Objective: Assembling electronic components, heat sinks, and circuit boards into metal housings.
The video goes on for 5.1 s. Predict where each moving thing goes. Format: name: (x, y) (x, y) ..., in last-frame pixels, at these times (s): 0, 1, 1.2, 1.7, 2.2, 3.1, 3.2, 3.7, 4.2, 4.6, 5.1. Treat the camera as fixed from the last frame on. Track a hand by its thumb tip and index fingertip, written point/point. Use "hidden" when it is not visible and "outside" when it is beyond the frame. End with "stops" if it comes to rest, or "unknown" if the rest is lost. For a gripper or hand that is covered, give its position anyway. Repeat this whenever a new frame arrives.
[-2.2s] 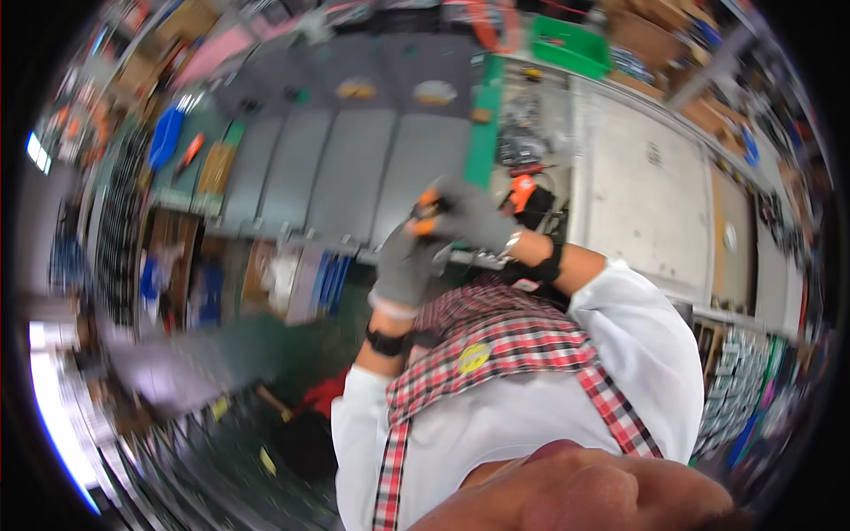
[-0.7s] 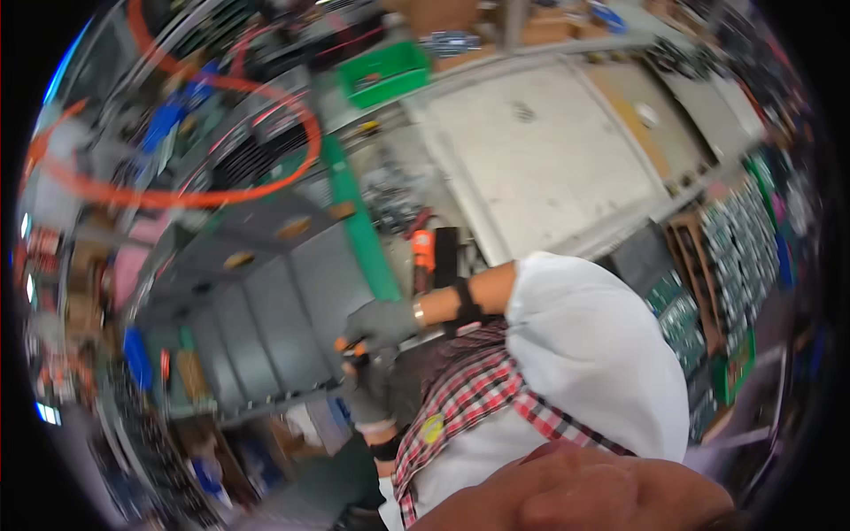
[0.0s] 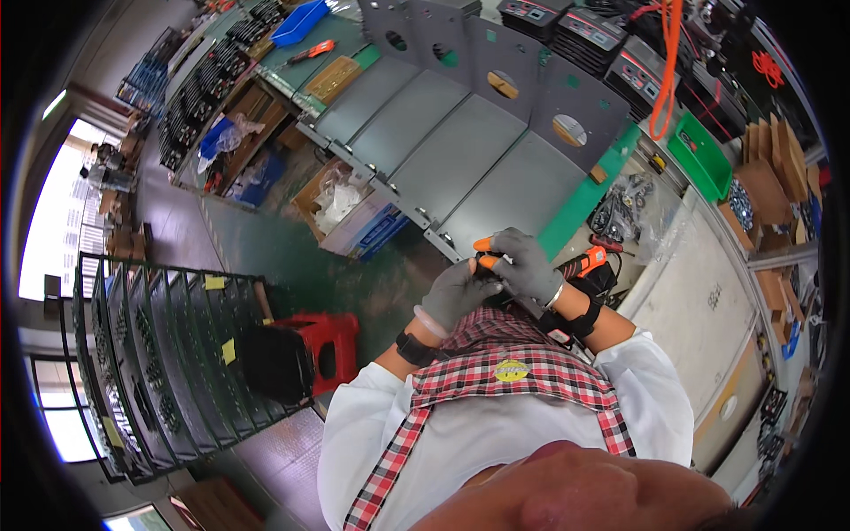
black and brass socket connector: (481, 264) (486, 262) (485, 261) (484, 265) (471, 280) (477, 275) (477, 273) stops
small metal nut: hidden hidden (491, 252) (493, 254) (500, 243) (483, 268) stops
left hand: (493, 281)/(491, 267) (476, 253)/(494, 250) (475, 254)/(494, 250) (490, 276)/(497, 262) (478, 299)/(474, 285) (470, 291)/(469, 283) (474, 290)/(474, 285) (466, 275)/(474, 276) (468, 276)/(476, 282) (485, 292)/(480, 282) (475, 286)/(475, 284)
right hand: (494, 263)/(485, 242) (505, 255)/(488, 236) (502, 253)/(489, 237) (502, 256)/(489, 238) (507, 257)/(500, 242) (486, 278)/(474, 268) (486, 278)/(479, 273) (488, 272)/(481, 265) (492, 272)/(480, 264) (481, 264)/(488, 271) (486, 246)/(492, 271)

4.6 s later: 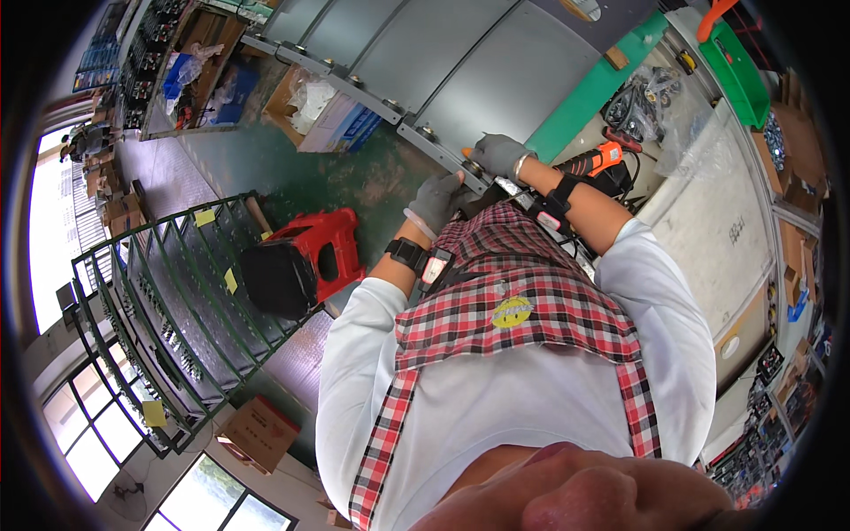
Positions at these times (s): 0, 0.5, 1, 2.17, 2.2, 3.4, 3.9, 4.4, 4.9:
black pneumatic wrench with orange hose: hidden hidden hidden (755, 46) (741, 58) (560, 147) (543, 183) stops
left hand: (476, 192)/(470, 180) (464, 184)/(465, 181) (455, 154)/(465, 162) (462, 150)/(460, 148) (462, 147)/(459, 147) (456, 141)/(442, 141) (454, 142)/(442, 141) (454, 145)/(443, 149) (454, 144)/(452, 152)
right hand: (471, 157)/(480, 164) (474, 137)/(484, 166) unknown

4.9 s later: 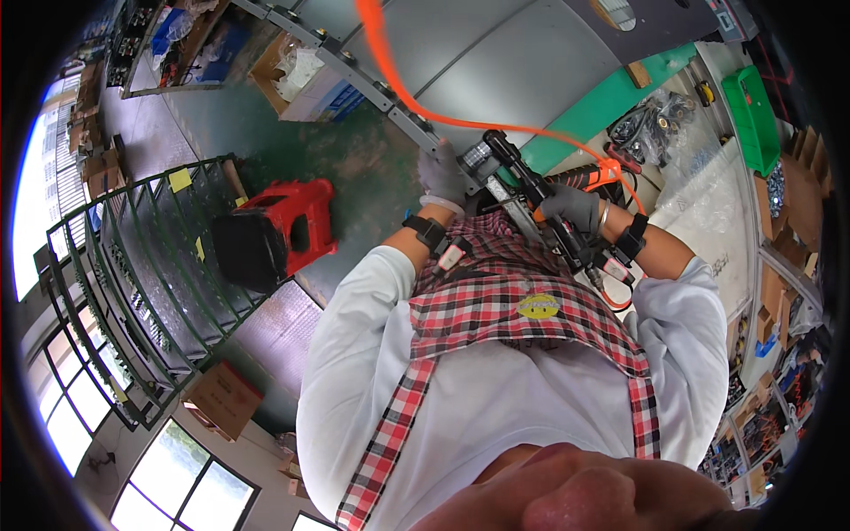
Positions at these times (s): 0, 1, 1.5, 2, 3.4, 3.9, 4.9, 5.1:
black pneumatic wrench with orange hose: (533, 187) (506, 140) (468, 106) (467, 108) (428, 63) (400, 28) (367, 7) (348, 0)
left hand: (448, 138)/(444, 144) (459, 144)/(433, 128) (370, 70)/(376, 74) (388, 73)/(382, 82) (401, 89)/(378, 83) (316, 46)/(325, 48) (313, 18)/(311, 23) (333, 28)/(314, 32)
right hand: (539, 211)/(532, 212) (510, 162)/(508, 160) (465, 113)/(467, 122) (470, 123)/(473, 134) (428, 78)/(430, 89) (404, 38)/(405, 49) (362, 16)/(366, 25) (343, 10)/(349, 19)

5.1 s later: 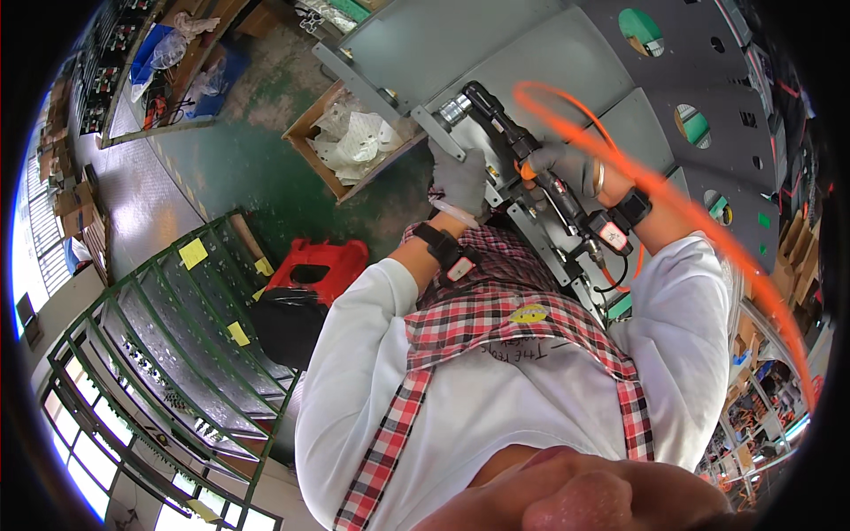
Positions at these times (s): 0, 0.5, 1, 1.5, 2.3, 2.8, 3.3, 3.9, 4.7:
black pneumatic wrench with orange hose: (526, 146) (521, 140) (542, 106) (475, 75) (475, 79) (433, 17) (427, 19) (536, 90) (577, 91)
left hand: (475, 151)/(432, 135) (476, 149)/(439, 132) (463, 157)/(436, 130) (383, 65)/(389, 68) (392, 59)/(395, 68) (401, 58)/(366, 53) (405, 62)/(374, 54) (474, 141)/(466, 138) (485, 142)/(466, 144)
right hand: (529, 167)/(525, 173) (524, 171)/(522, 178) (545, 140)/(541, 148) (489, 113)/(493, 124) (500, 128)/(495, 141) (449, 60)/(453, 71) (451, 65)/(451, 74) (549, 139)/(546, 150) (571, 134)/(559, 138)

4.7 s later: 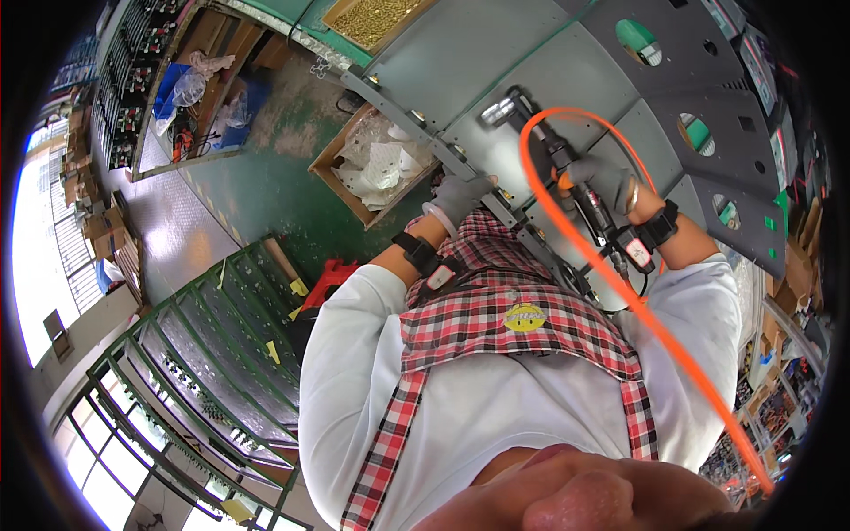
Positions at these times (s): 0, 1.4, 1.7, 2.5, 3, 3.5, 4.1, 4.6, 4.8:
gray L-shaped metal housing: (697, 202) (697, 202) (679, 291) (714, 352) (693, 402) (680, 383) (690, 392) stops
black pneumatic wrench with orange hose: (560, 154) (808, 322) hidden hidden hidden hidden hidden hidden hidden
left hand: (493, 184)/(479, 183) (557, 283)/(553, 286) (566, 285)/(564, 282) (604, 313)/(602, 314) (664, 318)/(665, 316) (666, 319)/(663, 318) (660, 327)/(655, 320) (673, 258)/(673, 252) (698, 212)/(694, 200)
right hand: (566, 179)/(557, 181) (814, 323)/(817, 318) unknown

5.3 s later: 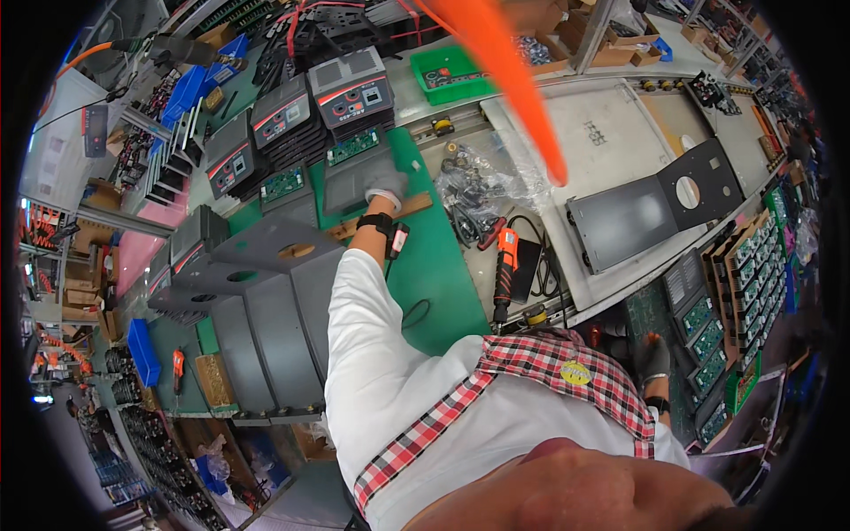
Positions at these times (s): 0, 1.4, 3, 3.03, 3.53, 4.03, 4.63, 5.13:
gray vented panel with green circuit board: (357, 169) (628, 96) hidden hidden hidden hidden hidden hidden
left hand: (398, 170)/(390, 172) (490, 305)/(481, 296) (425, 477)/(416, 468) (421, 483)/(413, 475) (346, 509)/(343, 503) (267, 514)/(270, 510) (236, 524)/(238, 523) (216, 530)/(219, 528)
right hand: (646, 338)/(644, 335) (620, 111)/(614, 110) (399, 425)/(392, 421) (394, 435)/(388, 432) (297, 460)/(299, 461) (271, 440)/(272, 437) (257, 484)/(259, 478) (230, 474)/(232, 469)

